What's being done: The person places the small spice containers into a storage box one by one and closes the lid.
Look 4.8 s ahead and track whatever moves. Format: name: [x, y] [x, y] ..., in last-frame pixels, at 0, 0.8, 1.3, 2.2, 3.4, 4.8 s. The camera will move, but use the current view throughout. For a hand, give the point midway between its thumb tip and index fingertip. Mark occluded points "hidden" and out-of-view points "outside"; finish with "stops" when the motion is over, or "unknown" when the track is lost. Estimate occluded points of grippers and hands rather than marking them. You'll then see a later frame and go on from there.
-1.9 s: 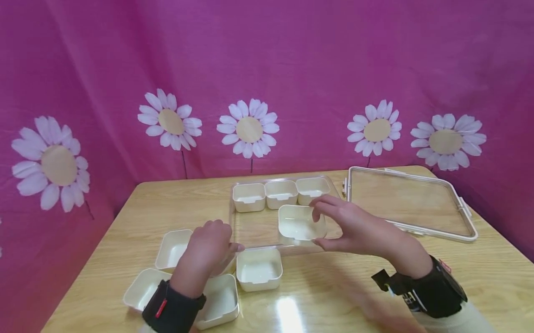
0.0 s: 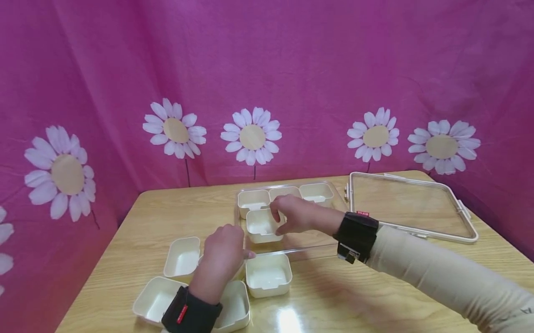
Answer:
small cream spice container: [269, 275] [269, 275] [269, 275] [269, 275] [269, 275] [285, 279]
right hand: [281, 224] [278, 226] [277, 225] [276, 222] [281, 220] [308, 280]

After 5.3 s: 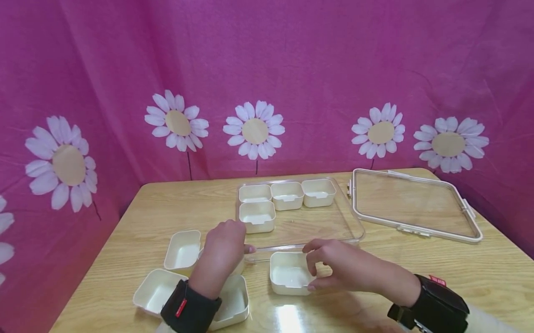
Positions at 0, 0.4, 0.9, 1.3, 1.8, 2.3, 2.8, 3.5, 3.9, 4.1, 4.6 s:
small cream spice container: [292, 273] [292, 274] [291, 275] [291, 274] [292, 272] [294, 263] [296, 237] [300, 225] [302, 208] [301, 207] [297, 215]
right hand: [315, 278] [314, 278] [313, 278] [314, 277] [315, 274] [318, 265] [319, 242] [322, 228] [323, 214] [321, 212] [315, 219]

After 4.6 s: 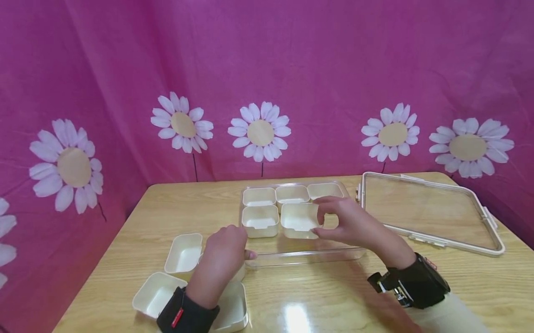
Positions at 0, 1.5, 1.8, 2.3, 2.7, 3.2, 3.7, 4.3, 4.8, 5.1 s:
right hand: [320, 225] [314, 228] [314, 227] [315, 223] [315, 224] [315, 224] [315, 224] [310, 223] [261, 300] [258, 314]

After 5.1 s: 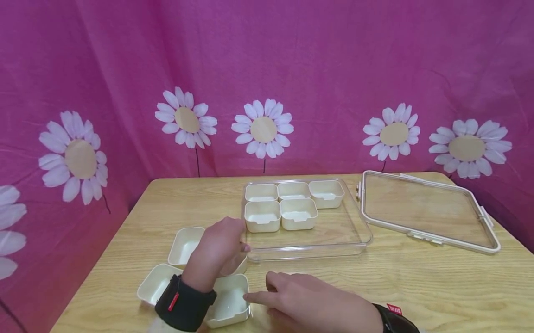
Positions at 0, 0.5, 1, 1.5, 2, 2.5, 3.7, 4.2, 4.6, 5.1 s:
small cream spice container: [228, 300] [229, 300] [259, 295] [284, 282] [284, 282] [286, 283] [307, 246] [323, 225] [334, 218] [334, 224]
right hand: [261, 306] [264, 309] [287, 298] [310, 287] [309, 285] [311, 286] [336, 252] [347, 234] [353, 225] [351, 228]

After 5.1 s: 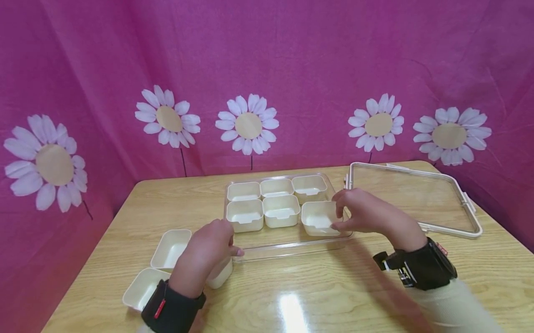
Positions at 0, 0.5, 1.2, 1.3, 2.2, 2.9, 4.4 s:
small cream spice container: [321, 218] [320, 221] [319, 216] [318, 215] [317, 212] [316, 208] [315, 205]
left hand: [242, 250] [241, 250] [241, 250] [241, 250] [242, 250] [242, 250] [239, 236]
right hand: [337, 221] [334, 226] [334, 221] [333, 220] [335, 215] [334, 213] [336, 201]

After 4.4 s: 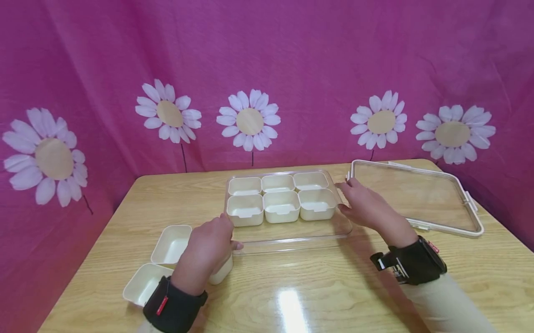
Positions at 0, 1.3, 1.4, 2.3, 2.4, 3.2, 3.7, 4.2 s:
small cream spice container: [222, 269] [211, 258] [211, 258] [262, 276] [263, 276] [266, 276] [268, 274] [273, 269]
left hand: [239, 233] [205, 243] [206, 243] [245, 281] [246, 281] [252, 282] [255, 280] [261, 276]

